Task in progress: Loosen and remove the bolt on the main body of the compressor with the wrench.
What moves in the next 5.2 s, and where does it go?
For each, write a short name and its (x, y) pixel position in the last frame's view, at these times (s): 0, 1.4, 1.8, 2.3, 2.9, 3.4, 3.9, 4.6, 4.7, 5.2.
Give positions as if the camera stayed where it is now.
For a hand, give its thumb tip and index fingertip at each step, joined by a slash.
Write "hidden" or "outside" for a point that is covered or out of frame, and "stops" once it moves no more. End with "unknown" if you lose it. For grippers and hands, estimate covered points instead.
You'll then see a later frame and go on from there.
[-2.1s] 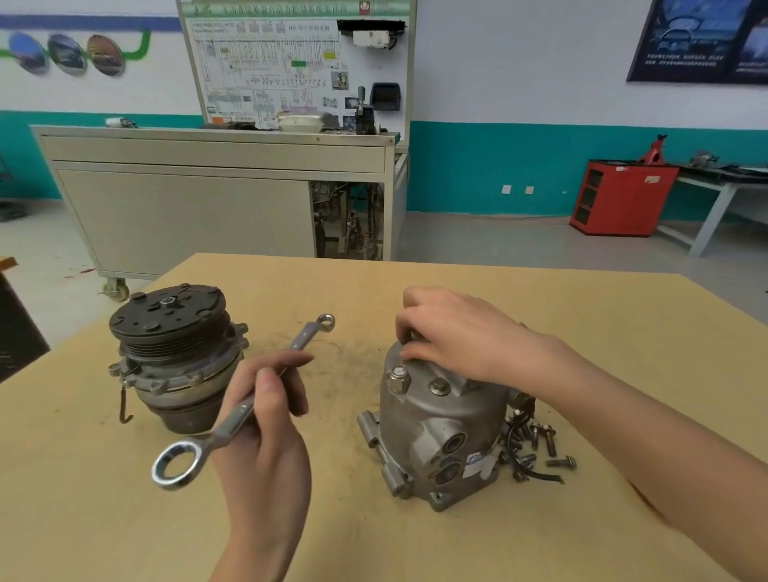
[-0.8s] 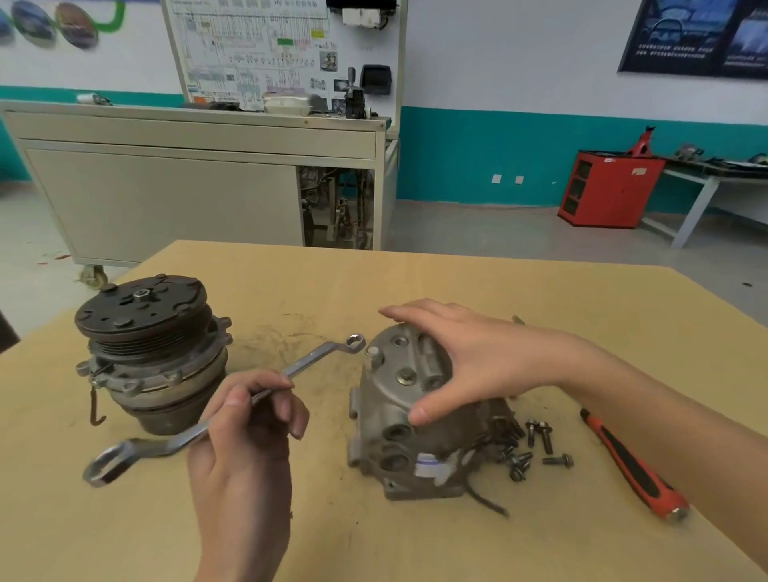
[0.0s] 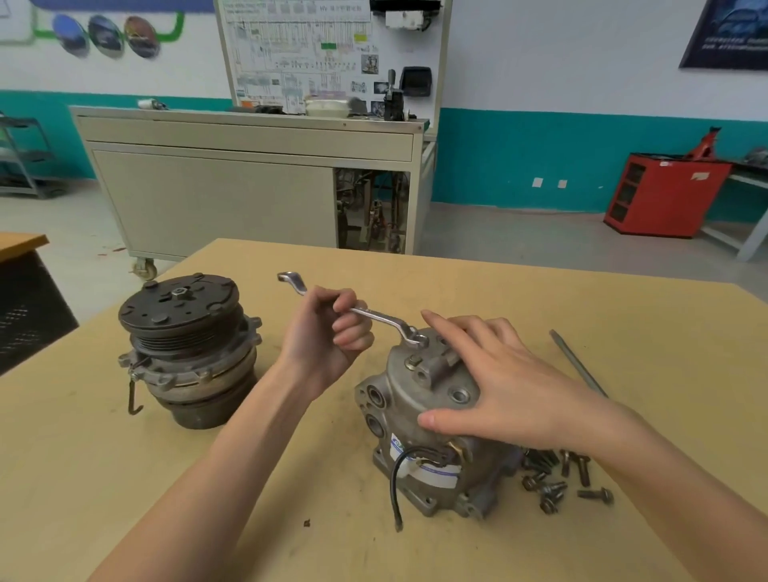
silver double-ended ring wrench: (348, 310) (349, 424) (351, 374) (360, 331) (340, 415) (371, 431) (351, 328) (440, 465) (445, 464) (343, 297)
gray metal compressor main body: (438, 426) (452, 427) stops
brass-tinted hex flange bolt: (414, 361) (434, 377) stops
left hand: (345, 297)/(339, 312) (361, 423)/(381, 452) (392, 387)/(389, 397) (364, 324)/(361, 330) (352, 405)/(370, 418) (382, 406)/(400, 420) (326, 285)/(352, 313) (484, 471)/(478, 444) (483, 452)/(469, 430) (356, 278)/(395, 290)
right hand: (416, 423)/(412, 303) (457, 437)/(411, 329) (460, 440)/(415, 332) (459, 439)/(415, 325) (460, 440)/(411, 325) (460, 439)/(412, 323) (458, 442)/(414, 325) (455, 441)/(419, 316) (452, 448)/(426, 306) (453, 441)/(439, 312)

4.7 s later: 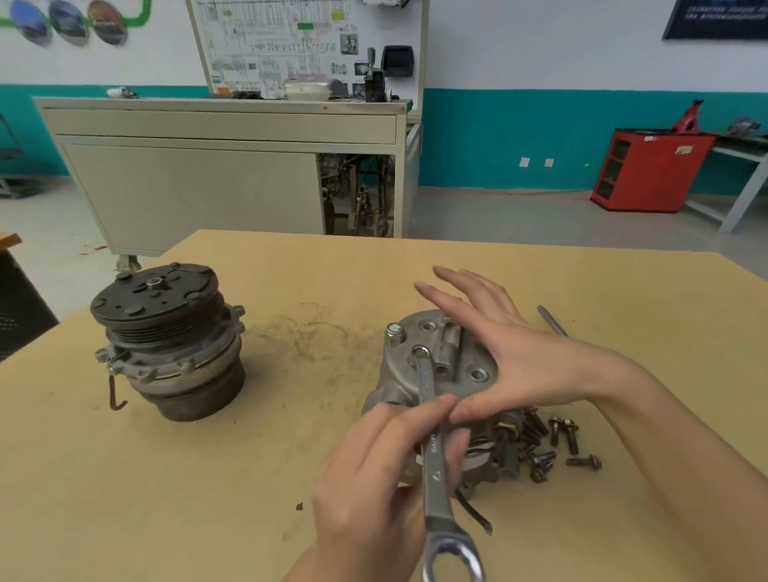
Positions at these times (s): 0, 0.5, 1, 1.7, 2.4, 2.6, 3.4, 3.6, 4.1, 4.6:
silver double-ended ring wrench: (432, 438) (318, 273) (411, 276) (332, 325) (401, 410) (332, 254) (406, 288) (406, 292) (321, 334) (485, 443)
left hand: (469, 424)/(456, 403) (332, 253)/(372, 264) (426, 247)/(422, 269) (324, 303)/(345, 317) (412, 331)/(440, 398) (325, 242)/(333, 248) (409, 270)/(416, 266) (410, 275)/(418, 271) (312, 320)/(320, 323) (486, 416)/(466, 431)
right hand: (441, 423)/(410, 284) (442, 417)/(424, 289) (443, 418)/(426, 286) (441, 415)/(424, 288) (440, 412)/(425, 289) (440, 414)/(424, 291) (448, 409)/(414, 288) stops

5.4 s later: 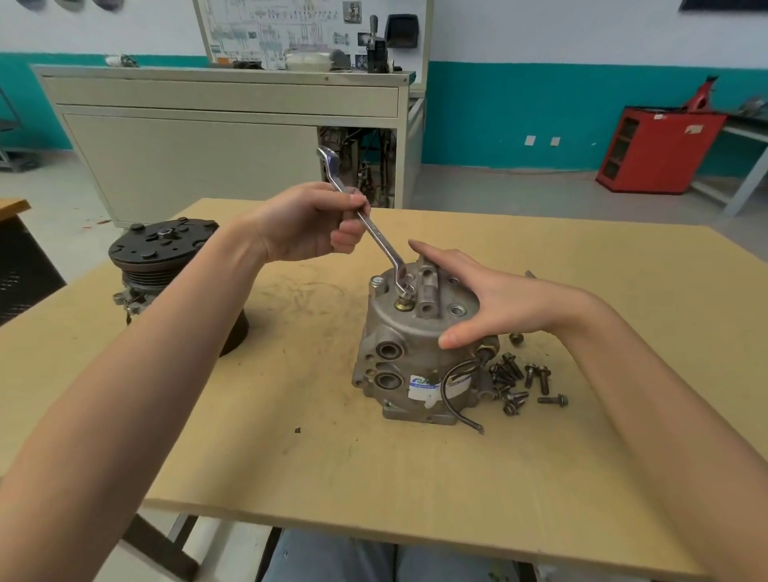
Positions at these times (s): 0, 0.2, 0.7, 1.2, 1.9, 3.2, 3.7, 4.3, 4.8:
silver double-ended ring wrench: (366, 222) (375, 235) (385, 248) (396, 243) (350, 249) (342, 173) (405, 237) (414, 238) (418, 241)
left hand: (364, 207)/(365, 216) (385, 226)/(377, 231) (393, 238)/(385, 239) (400, 229)/(389, 230) (349, 237)/(340, 241) (339, 141)/(342, 158) (418, 203)/(416, 224) (432, 207)/(424, 231) (434, 212)/(445, 230)

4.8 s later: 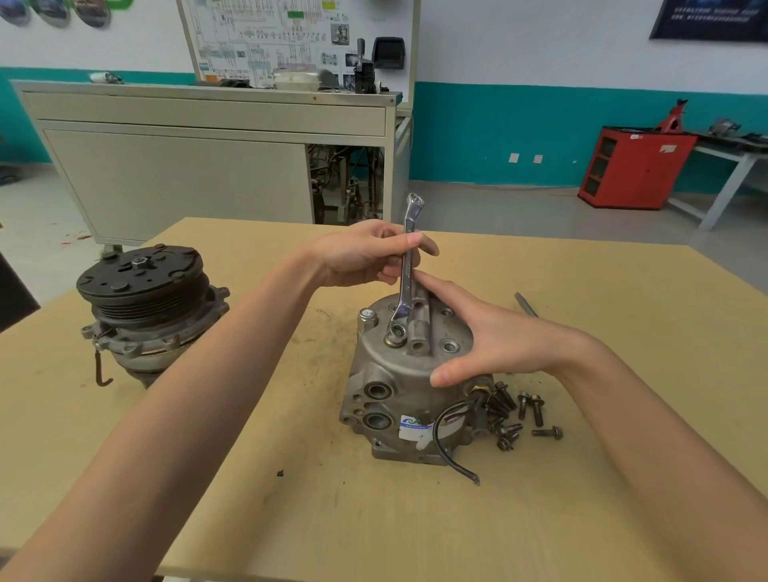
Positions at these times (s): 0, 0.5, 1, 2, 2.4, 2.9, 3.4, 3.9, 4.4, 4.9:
silver double-ended ring wrench: (407, 269) (418, 268) (403, 276) (371, 398) (292, 231) (377, 259) (391, 268) (329, 291) (433, 411) (303, 235)
left hand: (422, 239)/(434, 257) (452, 253)/(447, 266) (422, 259)/(410, 269) (397, 383)/(396, 390) (288, 220)/(295, 225) (397, 235)/(385, 245) (411, 249)/(400, 255) (325, 274)/(324, 286) (465, 381)/(431, 393) (326, 223)/(324, 226)
right hand: (422, 378)/(407, 269) (420, 378)/(405, 273) (421, 380)/(413, 259) (422, 382)/(410, 251) (422, 382)/(408, 255) (422, 382)/(411, 252) (422, 383)/(412, 252) (425, 382)/(413, 252) (419, 382)/(407, 255) (422, 381)/(408, 259)

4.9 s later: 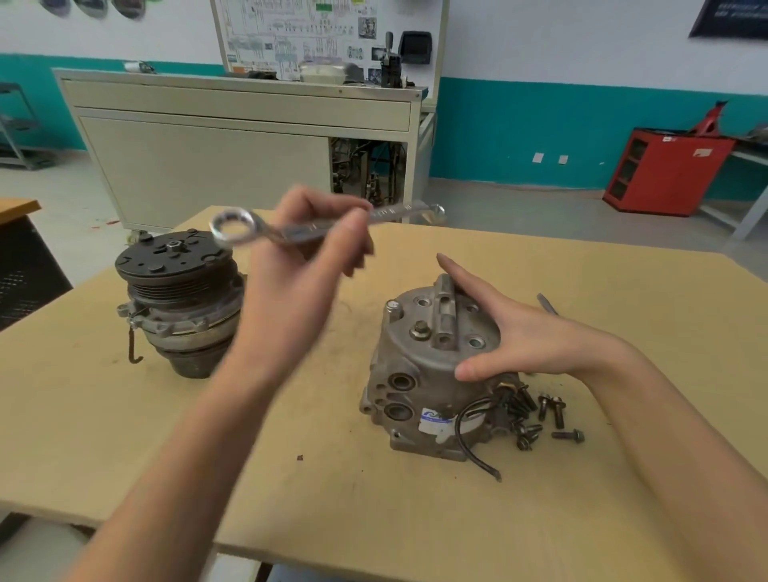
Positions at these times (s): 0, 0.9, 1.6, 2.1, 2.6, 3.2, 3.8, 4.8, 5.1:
silver double-ended ring wrench: (340, 223) (418, 270) (364, 390) (432, 378) (294, 307) (368, 232) (424, 254) (391, 398) (460, 394)
left hand: (362, 213)/(360, 216) (440, 248)/(429, 258) (407, 346)/(388, 374) (451, 364)/(443, 349) (299, 291)/(320, 270) (362, 209)/(363, 226) (440, 218)/(433, 241) (331, 278)/(331, 374) (477, 377)/(456, 382)
right hand: (447, 376)/(437, 253) (446, 377)/(437, 249) (448, 375)/(438, 250) (446, 369)/(425, 269) (398, 320)/(403, 308) (440, 299)/(429, 265) stops

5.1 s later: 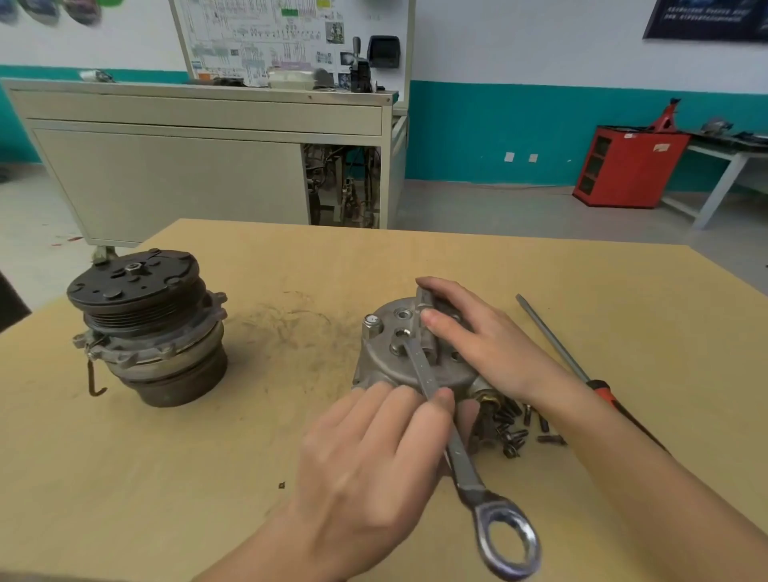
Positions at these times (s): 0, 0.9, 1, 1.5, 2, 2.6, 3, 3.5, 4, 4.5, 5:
silver double-ended ring wrench: (442, 414) (263, 245) (265, 245) (385, 268) (381, 277) (328, 302) (458, 426) (220, 260) (216, 227) (251, 306) (316, 405)
brass-tinted hex flange bolt: (403, 340) (404, 340) (403, 339) (405, 344) (402, 347) (399, 344) (400, 340) (399, 345) (419, 291) (543, 390) (537, 399)
left hand: (459, 395)/(438, 402) (254, 231)/(262, 243) (259, 232)/(262, 242) (401, 251)/(395, 255) (393, 258)/(383, 260) (326, 286)/(326, 290) (490, 421)/(471, 388) (244, 241)/(282, 236) (227, 218)/(266, 218) (260, 272)/(265, 313) (336, 369)/(313, 388)
right hand: (418, 308)/(410, 275) (387, 336)/(396, 326) (382, 338)/(387, 317) (419, 306)/(412, 276) (421, 308)/(412, 276) (425, 310)/(414, 277) (426, 307)/(414, 277) (417, 309)/(410, 290) (412, 266)/(420, 269) (533, 375)/(537, 381) (516, 364)/(523, 369)

